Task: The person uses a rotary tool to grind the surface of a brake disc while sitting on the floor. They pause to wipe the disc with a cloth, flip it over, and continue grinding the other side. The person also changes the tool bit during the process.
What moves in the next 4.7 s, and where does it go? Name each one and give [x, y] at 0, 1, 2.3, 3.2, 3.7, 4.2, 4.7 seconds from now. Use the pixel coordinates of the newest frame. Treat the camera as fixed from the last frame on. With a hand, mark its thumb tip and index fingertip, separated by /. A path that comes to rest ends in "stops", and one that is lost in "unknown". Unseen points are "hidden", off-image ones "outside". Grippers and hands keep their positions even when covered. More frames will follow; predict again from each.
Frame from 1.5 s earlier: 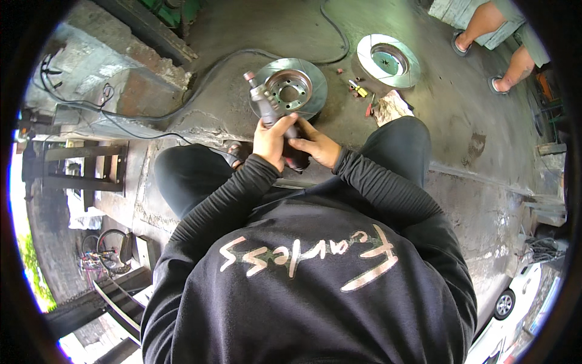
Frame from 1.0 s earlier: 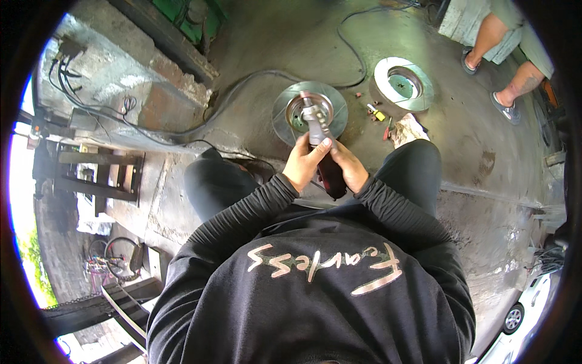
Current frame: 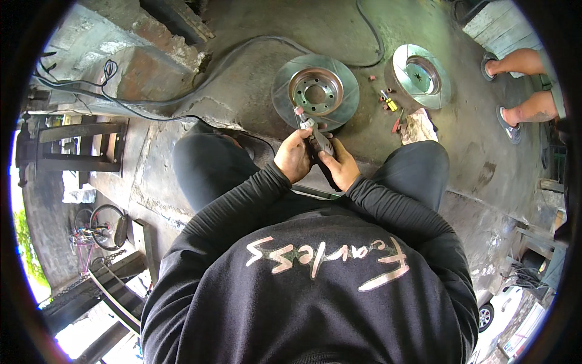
left hand: [307, 130]/[325, 126] [300, 113]/[302, 107] [298, 115]/[300, 108] [296, 111]/[302, 107] [292, 111]/[302, 109] [315, 128]/[321, 123] [299, 113]/[301, 107]

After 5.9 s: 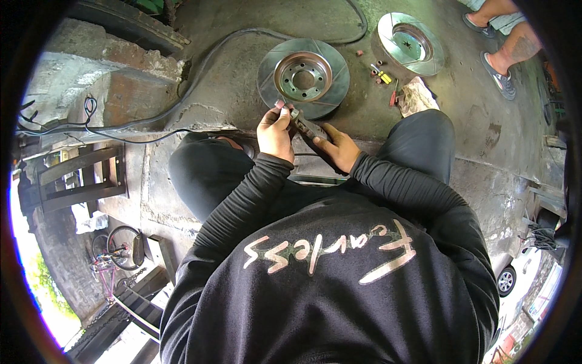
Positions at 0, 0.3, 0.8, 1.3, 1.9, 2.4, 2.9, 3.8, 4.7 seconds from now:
corded rotary tool: [314, 136] [314, 135] [316, 136] [324, 118] [341, 131] stops
pink grinding bit: [280, 105] [278, 107] [284, 104] [320, 64] [372, 85] [373, 89] [371, 87] [377, 92] [374, 92]
left hand: [283, 109]/[283, 103] [287, 107]/[284, 106] [290, 104]/[287, 106] [335, 130]/[318, 109] [345, 156]/[328, 122] [347, 169]/[340, 133] [347, 164]/[338, 132] [342, 156]/[332, 124] [345, 164]/[337, 142]
right hand: [314, 138]/[319, 131] [313, 140]/[319, 133] [317, 139]/[309, 132] [341, 113]/[320, 111] [362, 88]/[366, 89] [372, 91]/[371, 92] [373, 87]/[365, 90] [375, 88]/[374, 90] [377, 84]/[376, 96]

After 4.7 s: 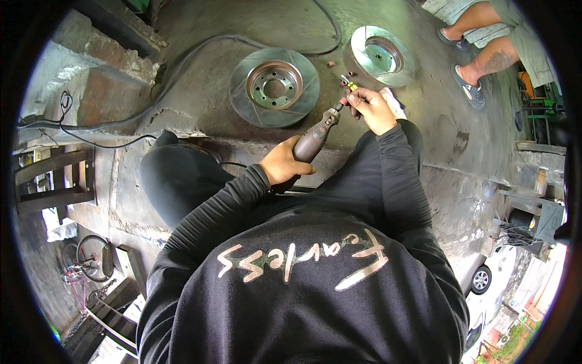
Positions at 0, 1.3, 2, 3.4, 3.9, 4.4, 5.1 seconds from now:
pink grinding bit: [344, 101] [341, 103] [347, 112] [347, 110] [348, 111] [351, 108] [347, 102]
right hand: [347, 94]/[345, 106] [346, 102]/[344, 99] [350, 99]/[346, 95] [345, 110]/[341, 105] [350, 104]/[342, 98] stops

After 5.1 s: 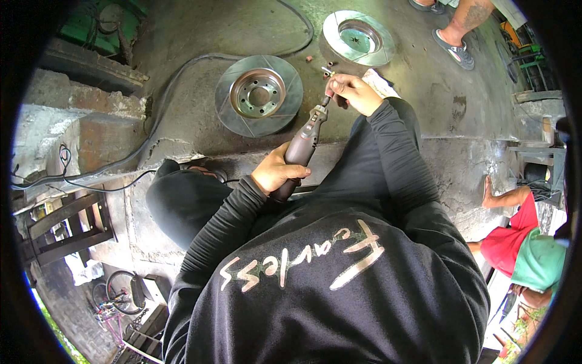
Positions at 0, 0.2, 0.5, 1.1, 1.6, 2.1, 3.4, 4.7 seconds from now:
corded rotary tool: [302, 147] [304, 148] [304, 148] [307, 152] [305, 150] [282, 130] [289, 135] [297, 141]
pink grinding bit: [329, 94] [332, 99] [331, 98] [339, 104] [367, 67] [350, 69] [332, 85] [330, 97]
left hand: [309, 171]/[305, 152] [310, 173]/[305, 153] [309, 174]/[304, 153] [313, 178]/[307, 160] [311, 175]/[305, 156] [295, 153]/[279, 136] [298, 157]/[281, 130] [300, 164]/[286, 132]
right hand: [330, 92]/[326, 91] [334, 89]/[328, 85] [334, 101]/[321, 94] [333, 89]/[330, 95] [368, 62]/[364, 61] [354, 67]/[346, 59] [331, 84]/[321, 80] [328, 104]/[316, 97]

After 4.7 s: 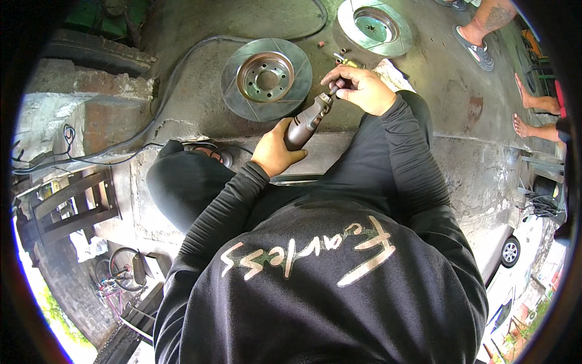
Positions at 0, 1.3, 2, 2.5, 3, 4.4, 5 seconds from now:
corded rotary tool: [302, 128] [300, 123] [302, 123] [302, 122] [302, 121] [315, 122] [306, 125]
pink grinding bit: [338, 85] [318, 74] [321, 74] [320, 78] [321, 75] [323, 77] hidden
left hand: [304, 152]/[291, 118] [309, 148]/[293, 121] [312, 149]/[295, 120] [312, 147]/[293, 121] [312, 148]/[293, 120] [323, 149]/[305, 127] [324, 147]/[303, 112]
right hand: [336, 92]/[324, 84] [322, 73]/[322, 51] [324, 72]/[323, 48] [322, 74]/[326, 54] [323, 73]/[326, 55] [329, 65]/[322, 74] [317, 84]/[314, 83]

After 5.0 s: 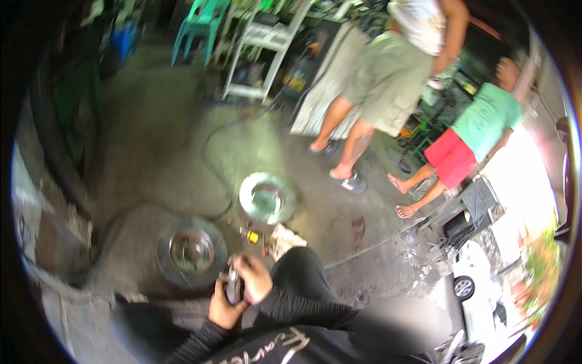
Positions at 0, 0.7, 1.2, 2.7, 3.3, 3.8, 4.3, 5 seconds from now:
corded rotary tool: [234, 288] [247, 330] [260, 326] [257, 327] [252, 312] [179, 265] [193, 259] [203, 242]
pink grinding bit: hidden hidden [268, 313] [310, 317] [305, 285] [247, 274] [253, 275] [250, 271]
left hand: [249, 302]/[228, 279] [244, 325]/[238, 303] [262, 327]/[263, 308] [290, 328]/[290, 322] [257, 310]/[256, 307] [166, 211]/[170, 219] [194, 217]/[187, 221] [230, 262]/[226, 255]
right hand: [238, 260]/[235, 258] [247, 319]/[253, 308] [275, 327]/[272, 313] [316, 318]/[319, 311] [312, 278]/[301, 282] [251, 271]/[249, 274] [256, 270]/[255, 273] [256, 274]/[253, 267]

